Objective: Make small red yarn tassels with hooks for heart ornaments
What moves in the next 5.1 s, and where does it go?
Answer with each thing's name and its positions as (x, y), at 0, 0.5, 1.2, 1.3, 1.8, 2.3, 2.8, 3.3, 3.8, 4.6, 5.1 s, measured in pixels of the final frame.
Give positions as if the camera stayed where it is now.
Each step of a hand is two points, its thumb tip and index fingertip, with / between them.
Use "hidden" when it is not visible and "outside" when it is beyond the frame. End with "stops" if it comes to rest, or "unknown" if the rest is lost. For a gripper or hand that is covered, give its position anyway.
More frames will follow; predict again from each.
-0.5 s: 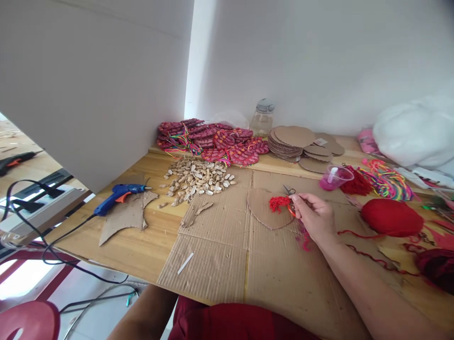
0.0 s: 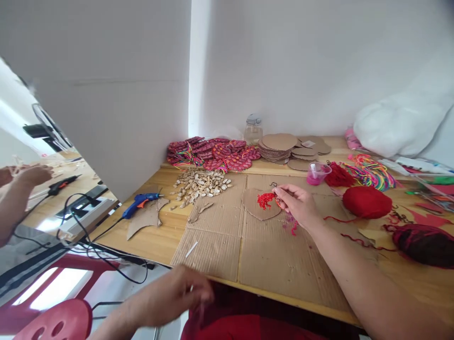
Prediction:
small red yarn tassel: (266, 199) (280, 209) (288, 213) (288, 213) (285, 211) (278, 212) (274, 208) (277, 203) (280, 199) (278, 210) (278, 213)
short dark maroon yarn strand: (274, 186) (280, 191) (287, 194) (288, 193) (291, 195) (289, 190) (282, 185) (277, 191) (286, 191) (286, 195) (279, 196)
right hand: (275, 189)/(272, 193) (282, 194)/(280, 199) (290, 195)/(288, 199) (292, 193)/(289, 197) (294, 189)/(292, 192) (301, 186)/(301, 183) (300, 187)/(299, 185) (280, 198)/(279, 194) (287, 192)/(290, 195) (287, 195)/(288, 196) (283, 200)/(280, 201)

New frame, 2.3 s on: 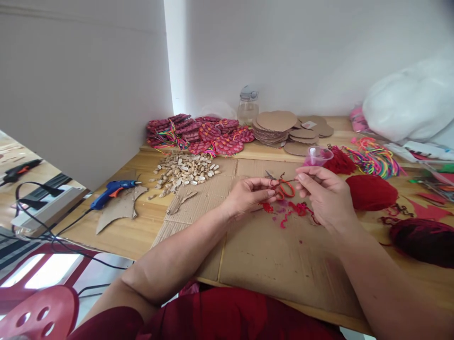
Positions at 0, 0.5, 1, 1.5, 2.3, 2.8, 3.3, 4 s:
small red yarn tassel: (267, 206) (264, 200) (268, 195) (271, 190) (269, 202) (267, 206) (271, 210) (266, 208)
short dark maroon yarn strand: (283, 179) (275, 174) (269, 180) (280, 181) (279, 185) (270, 186) (275, 188) (269, 186)
left hand: (281, 193)/(278, 186) (276, 188)/(271, 180) (274, 193)/(270, 175) (280, 195)/(277, 181) (284, 200)/(281, 196) (269, 181)/(276, 181) (282, 194)/(280, 196) (274, 183)/(271, 188)
right hand: (297, 174)/(298, 172) (297, 177)/(295, 174) (272, 189)/(271, 183) (281, 183)/(284, 185) (281, 186)/(281, 187) (275, 191)/(272, 191) (276, 186)/(276, 187) (267, 195)/(269, 200)

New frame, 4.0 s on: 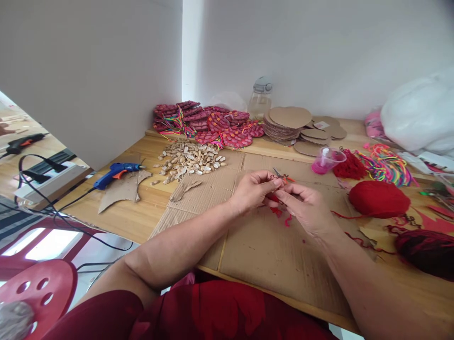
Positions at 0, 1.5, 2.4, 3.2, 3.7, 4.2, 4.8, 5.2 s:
orange-handled scissors: (283, 178) (283, 178) (283, 178) (283, 178) (289, 183) (291, 186) (286, 190) (283, 197)
small red yarn tassel: (274, 205) (272, 196) (272, 195) (272, 192) (272, 192) (271, 191) (265, 177) (264, 176)
short dark maroon yarn strand: (279, 182) (274, 170) (276, 171) (276, 168) (278, 168) (276, 166) (267, 156) (269, 156)
left hand: (285, 180)/(281, 185) (280, 173)/(272, 179) (280, 174)/(275, 180) (278, 172)/(276, 178) (276, 172)/(273, 177) (274, 167)/(271, 175) (266, 158)/(264, 165) (269, 158)/(264, 165)
right hand: (276, 191)/(276, 197) (293, 180)/(291, 189) (286, 184)/(285, 186) (284, 184)/(284, 190) (289, 190)/(293, 191) (285, 189)/(294, 192) (282, 189)/(278, 198) (274, 191)/(275, 210)

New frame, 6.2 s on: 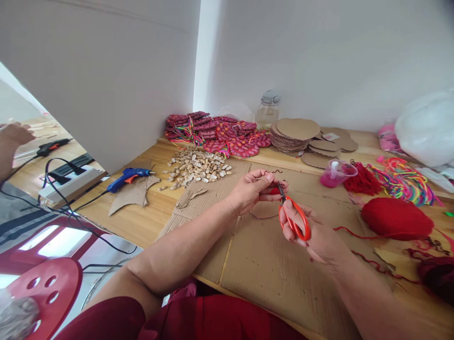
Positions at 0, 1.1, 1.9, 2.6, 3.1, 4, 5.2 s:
orange-handled scissors: (292, 212) (307, 200) (309, 201) (317, 198) (296, 208) (287, 216) (288, 216)
small red yarn tassel: (273, 191) (280, 205) (282, 210) (281, 210) (273, 192) stops
short dark maroon yarn strand: (277, 173) (284, 184) (288, 189) (291, 201) (279, 179) (280, 183) (277, 185)
left hand: (277, 174)/(272, 180) (282, 184)/(278, 191) (290, 192)/(284, 196) (288, 201)/(286, 197) (273, 182)/(274, 180) (275, 185)/(275, 183) (276, 185)/(276, 184)
right hand: (284, 201)/(283, 222) (287, 199)/(286, 198) (287, 200)/(289, 202) (296, 195)/(296, 199) (280, 207)/(292, 216) (275, 209)/(287, 222) (275, 210)/(287, 224)

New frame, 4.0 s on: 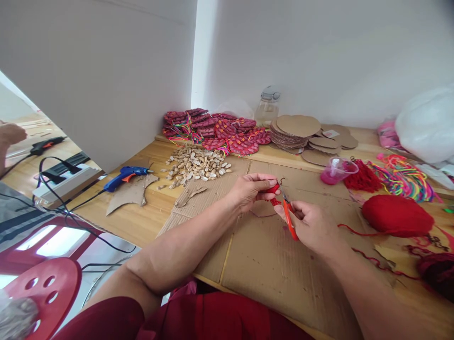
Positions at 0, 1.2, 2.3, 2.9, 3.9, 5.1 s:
orange-handled scissors: (288, 213) (289, 214) (293, 211) (310, 191) (298, 190) (298, 190)
small red yarn tassel: (273, 193) (273, 193) (268, 193) (262, 188) (275, 195) (281, 199)
left hand: (275, 183)/(276, 180) (276, 183)/(276, 182) (277, 180)/(275, 178) (279, 191)/(275, 192) (282, 199)/(284, 199) (265, 165)/(289, 179)
right hand: (275, 207)/(287, 220) (275, 208)/(287, 222) (280, 207)/(294, 220) (308, 200)/(312, 197) (285, 200)/(286, 196) (376, 205)/(372, 207)

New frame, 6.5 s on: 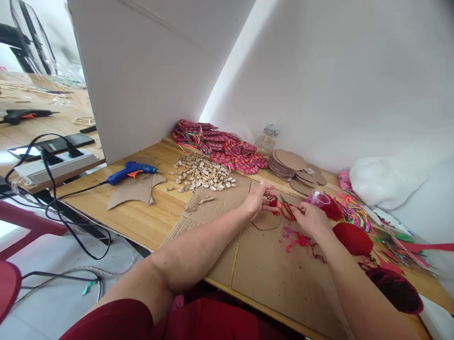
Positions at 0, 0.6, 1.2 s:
small red yarn tassel: (272, 201) (277, 213) (277, 219)
left hand: (261, 179)/(274, 187) (283, 198)/(285, 207) (295, 211)/(284, 214)
right hand: (290, 206)/(292, 210) (288, 198)/(285, 202) (312, 199)/(302, 198)

